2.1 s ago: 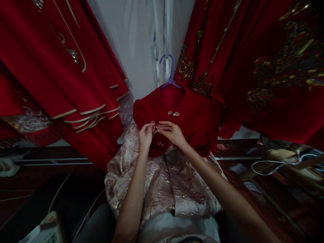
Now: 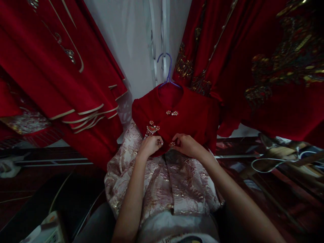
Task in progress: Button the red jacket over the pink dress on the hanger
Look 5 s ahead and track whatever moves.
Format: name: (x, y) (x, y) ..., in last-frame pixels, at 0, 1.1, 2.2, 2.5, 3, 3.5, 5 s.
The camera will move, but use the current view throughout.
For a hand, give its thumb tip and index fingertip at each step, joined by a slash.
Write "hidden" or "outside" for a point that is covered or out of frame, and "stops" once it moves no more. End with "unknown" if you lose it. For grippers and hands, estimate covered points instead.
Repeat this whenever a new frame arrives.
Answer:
left hand: (160, 144)/(162, 144) (162, 146)/(162, 147) (162, 146)/(161, 144) (160, 146)/(161, 145) (161, 148)/(161, 145) (164, 147)/(161, 145) (165, 151)/(163, 149)
right hand: (175, 146)/(173, 141) (164, 144)/(163, 143) (170, 142)/(168, 143) (166, 149)/(164, 144) (165, 147)/(165, 143) (165, 146)/(164, 143) (166, 153)/(166, 148)

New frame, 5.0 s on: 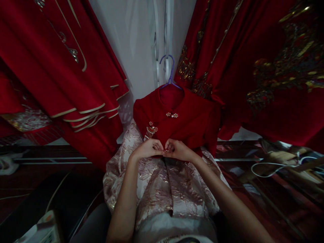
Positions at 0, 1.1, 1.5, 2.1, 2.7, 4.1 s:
red jacket with jeweled clasps: (176, 125) (178, 127) (179, 127) (181, 129) (180, 129) (173, 104)
left hand: (165, 152)/(163, 150) (169, 121)/(169, 119) (175, 117)/(173, 115) (176, 120)/(173, 117) (175, 113)/(171, 113) (134, 111)/(136, 102)
right hand: (166, 154)/(166, 149) (180, 161)/(179, 156) (187, 160)/(187, 154) (193, 154)/(185, 149) (184, 129)/(183, 127) (201, 122)/(202, 108)

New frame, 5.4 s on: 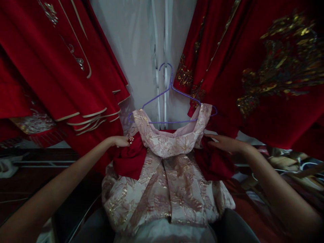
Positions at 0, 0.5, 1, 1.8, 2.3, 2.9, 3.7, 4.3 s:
left hand: (134, 146)/(137, 143) (142, 110)/(145, 110) (130, 122)/(130, 128) (175, 133)/(173, 133) (172, 133)/(172, 134) (170, 127)/(169, 129) (123, 117)/(122, 122) (128, 114)/(126, 120)
right hand: (207, 142)/(202, 137) (200, 106)/(197, 106) (216, 114)/(212, 114) (220, 117)/(216, 116) (227, 118)/(224, 118) (200, 104)/(197, 107) (201, 102)/(201, 108) (201, 101)/(202, 108)

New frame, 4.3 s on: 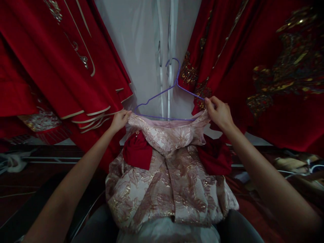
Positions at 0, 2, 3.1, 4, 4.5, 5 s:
red jacket with jeweled clasps: (138, 153) (139, 151) (161, 138) (164, 126) (173, 117) (175, 128)
pink brocade dress: (170, 173) (170, 170) (172, 180) (167, 188) stops
left hand: (131, 113)/(128, 119) (149, 134)/(149, 133) (172, 94)/(171, 97) (159, 103)/(157, 107) (158, 109)/(156, 109) (161, 112)/(159, 109)
right hand: (206, 100)/(206, 107) (196, 99)/(197, 105) (198, 98)/(199, 107) (193, 101)/(198, 103) (221, 114)/(223, 107) (167, 117)/(171, 121)

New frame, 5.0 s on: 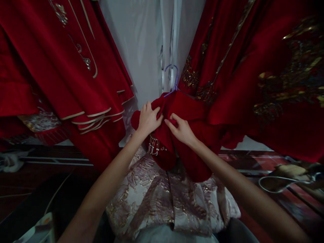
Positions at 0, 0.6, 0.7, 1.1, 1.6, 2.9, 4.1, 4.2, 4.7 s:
left hand: (162, 115)/(160, 112) (166, 134)/(169, 126) (167, 133)/(169, 126) (170, 134)/(169, 131) (175, 133)/(177, 131) (176, 132)/(175, 134) (169, 133)/(171, 130) (164, 134)/(165, 132) (159, 138)/(156, 137)
right hand: (169, 120)/(173, 124) (173, 128)/(177, 128) (172, 131)/(177, 128) (177, 133)/(176, 127) (180, 130)/(176, 126) (179, 131)/(176, 123) (187, 158)/(184, 149) (184, 163)/(182, 155) (183, 165)/(180, 162)

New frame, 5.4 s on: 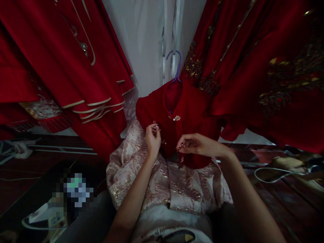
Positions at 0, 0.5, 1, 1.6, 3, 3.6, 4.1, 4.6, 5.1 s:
red jacket with jeweled clasps: (179, 126) (179, 124) (177, 119) stops
left hand: (158, 127)/(157, 125) (158, 127)/(157, 126) (155, 127)/(157, 125) (159, 127)/(158, 123) (161, 145)/(163, 144) (162, 150)/(163, 145) (163, 148)/(163, 145) (162, 147)/(163, 146) (164, 148)/(162, 145)
right hand: (181, 152)/(178, 150) (178, 146)/(175, 146) (164, 126)/(160, 125) (163, 124)/(159, 122) (167, 149)/(167, 142) (165, 148)/(165, 144) (166, 144)/(164, 142) (166, 144)/(162, 144) (171, 137)/(170, 136)

